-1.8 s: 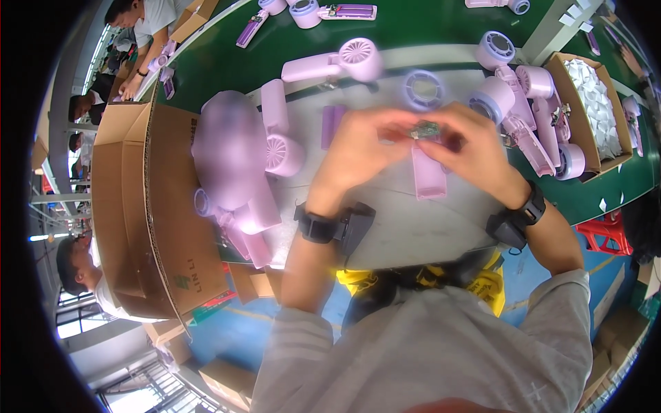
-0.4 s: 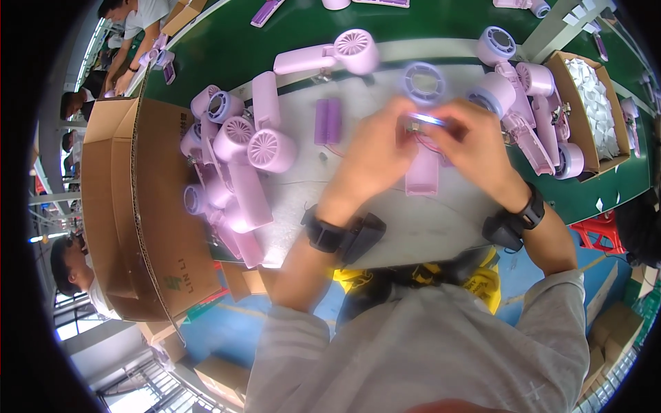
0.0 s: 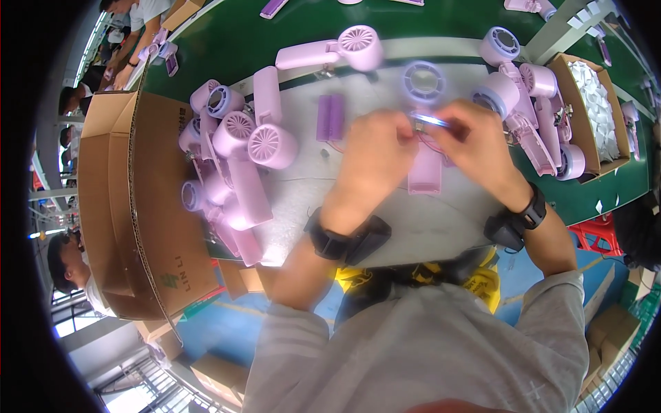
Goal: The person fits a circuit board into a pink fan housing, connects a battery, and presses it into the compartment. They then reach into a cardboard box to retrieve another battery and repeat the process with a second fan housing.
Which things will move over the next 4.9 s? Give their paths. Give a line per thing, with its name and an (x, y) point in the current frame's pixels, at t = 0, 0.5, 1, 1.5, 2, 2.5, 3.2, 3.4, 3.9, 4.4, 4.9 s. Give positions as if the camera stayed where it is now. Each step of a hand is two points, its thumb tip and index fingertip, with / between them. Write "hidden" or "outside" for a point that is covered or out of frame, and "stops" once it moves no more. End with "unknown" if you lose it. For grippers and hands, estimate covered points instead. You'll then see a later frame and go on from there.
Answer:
pink fan housing with blue ring: (424, 134) (426, 136) (429, 134) (422, 133) (436, 135) (444, 132) (446, 127) (450, 145) (450, 124) (444, 129) (443, 128)
small green circuit board: (428, 122) (424, 125) (427, 120) (424, 133) (435, 139) (441, 135) (442, 120) (443, 121) (445, 123) (438, 127) (438, 127)
purple battery pack: (458, 131) (456, 139) (457, 135) (467, 157) stops
pink fan housing with blue ring: (529, 6) (529, 6) (529, 6) (529, 6) (529, 6) (453, 18) (331, 70) (329, 104) (300, 136) stops
left hand: (410, 141)/(402, 137) (415, 145)/(411, 119) (418, 127)/(423, 113) (413, 136)/(430, 126) (414, 152)/(440, 133) (430, 148)/(452, 127) (444, 130)/(460, 111) (450, 119)/(458, 94) (439, 135)/(456, 116) (430, 142)/(451, 122) (430, 140)/(449, 120)
right hand: (434, 128)/(435, 119) (436, 134)/(431, 121) (436, 131)/(434, 116) (587, 92)/(580, 70) (573, 17)/(565, 7) unknown

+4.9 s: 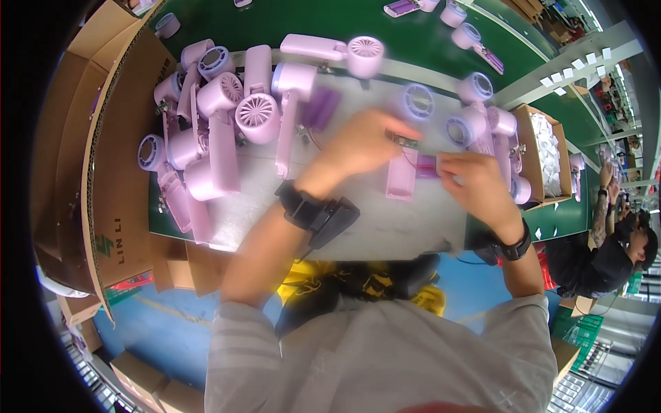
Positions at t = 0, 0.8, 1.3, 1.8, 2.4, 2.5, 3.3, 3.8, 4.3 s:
purple battery pack: (433, 166) (433, 166) (435, 166) (435, 166) (438, 192) (440, 190) (421, 184) (408, 178) (410, 175)
right hand: (446, 177)/(449, 172) (456, 176)/(455, 166) (487, 267)/(479, 248) (472, 242)/(464, 210) (438, 208)/(425, 157) (447, 217)/(429, 152) (424, 218)/(419, 158) (410, 208)/(414, 165) (412, 204)/(420, 178)

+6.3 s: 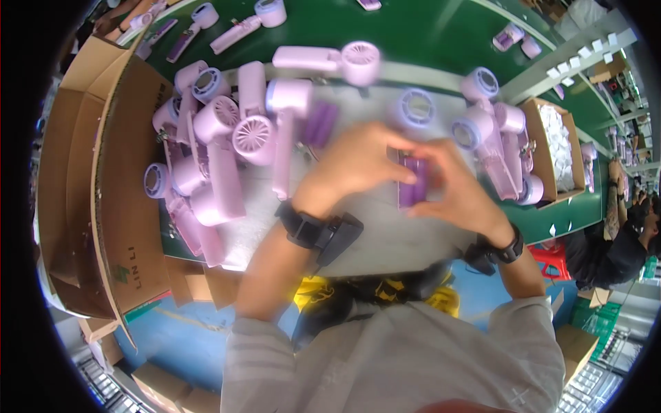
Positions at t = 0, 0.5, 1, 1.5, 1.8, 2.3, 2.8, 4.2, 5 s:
pink fan housing with blue ring: (413, 150) (411, 153) (425, 43) outside stops
purple battery pack: (412, 181) (406, 192) (420, 60) (419, 10) stops
purple battery pack: (320, 124) (320, 124) (320, 124) (333, 127) (369, 129) outside (303, 28) (453, 139) (437, 142)
pink fan housing with blue ring: (250, 25) (250, 25) (250, 25) (250, 25) (250, 25) (250, 25) (323, 10) (413, 133) (415, 132)
small green circuit board: hidden hidden hidden hidden hidden hidden hidden (396, 136) (375, 140)
left hand: (408, 180)/(414, 149) (414, 178)/(427, 148) (407, 144)/(409, 124) (436, 191)/(425, 179) (442, 195)/(435, 185) (443, 182)/(441, 174) (439, 172)/(441, 164) (411, 150)/(406, 131) (385, 154)/(389, 137)
right hand: (414, 194)/(418, 149) (424, 192)/(422, 164) (430, 111)/(435, 82) (363, 139)/(334, 120) (398, 135)/(373, 115) (328, 8)/(331, 4) (310, 38)/(319, 32) (433, 144)/(440, 128) (406, 151)/(406, 131)

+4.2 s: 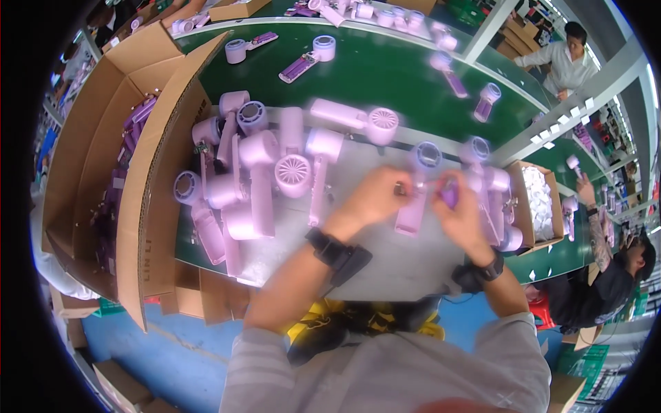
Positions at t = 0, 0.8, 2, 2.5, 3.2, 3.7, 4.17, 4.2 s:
purple battery pack: (448, 194) (426, 199) (420, 204) (423, 208) stops
small green circuit board: (401, 189) (384, 190) (383, 194) (382, 192) (384, 188) stops
left hand: (411, 202)/(409, 185) (391, 204)/(396, 190) (393, 194)/(390, 197) (389, 206)/(392, 189) (383, 203)/(387, 182) stops
right hand: (431, 199)/(438, 185) (408, 203)/(410, 185) (398, 206)/(401, 201) (399, 205)/(397, 198) (397, 208)/(395, 199) stops

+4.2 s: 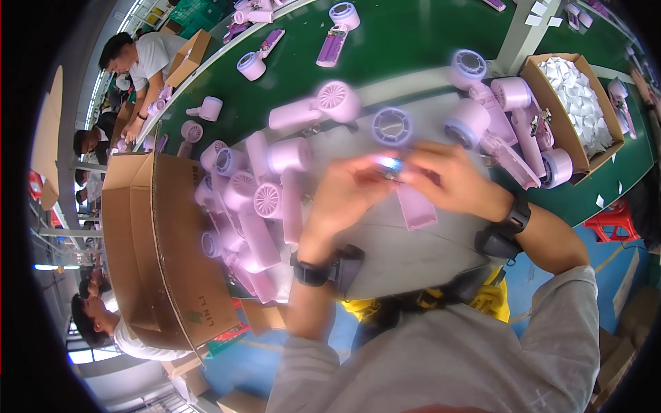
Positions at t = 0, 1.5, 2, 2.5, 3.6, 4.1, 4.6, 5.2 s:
purple battery pack: (433, 178) (435, 167) (439, 166) (438, 173) (435, 169) (436, 175) (445, 178) (445, 177)
pink fan housing with blue ring: (405, 169) (414, 168) (414, 168) (413, 169) (413, 169) (414, 168) (419, 163) (418, 163)
small green circuit board: (389, 166) (414, 161) (412, 164) (411, 168) (410, 165) (418, 172) (424, 165) (425, 162)
left hand: (388, 188)/(394, 157) (402, 176)/(406, 161) (404, 181)/(406, 156) (409, 189)/(405, 162) (408, 176)/(409, 159) (403, 167)/(416, 156) (414, 165)/(423, 150) (415, 161)/(420, 149)
right hand: (408, 184)/(404, 171) (414, 173)/(414, 154) (419, 171)/(417, 155) (419, 174)/(414, 158) (416, 169)/(419, 156) (423, 188)/(421, 153) (437, 193)/(422, 143) (435, 192)/(421, 142)

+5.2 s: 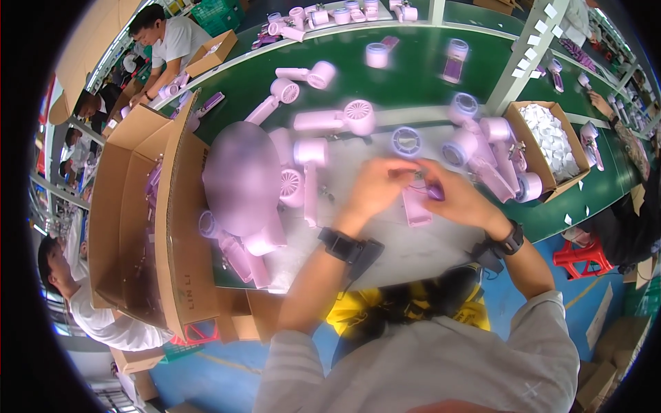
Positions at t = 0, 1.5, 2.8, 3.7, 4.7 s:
left hand: (411, 175)/(415, 166) (402, 184)/(413, 169) (403, 188)/(414, 171) (408, 187)/(418, 171) (409, 187)/(420, 170)
right hand: (425, 203)/(417, 160) (420, 204)/(419, 152) (449, 189)/(450, 183) (450, 198)/(454, 195) (455, 197)/(457, 190)

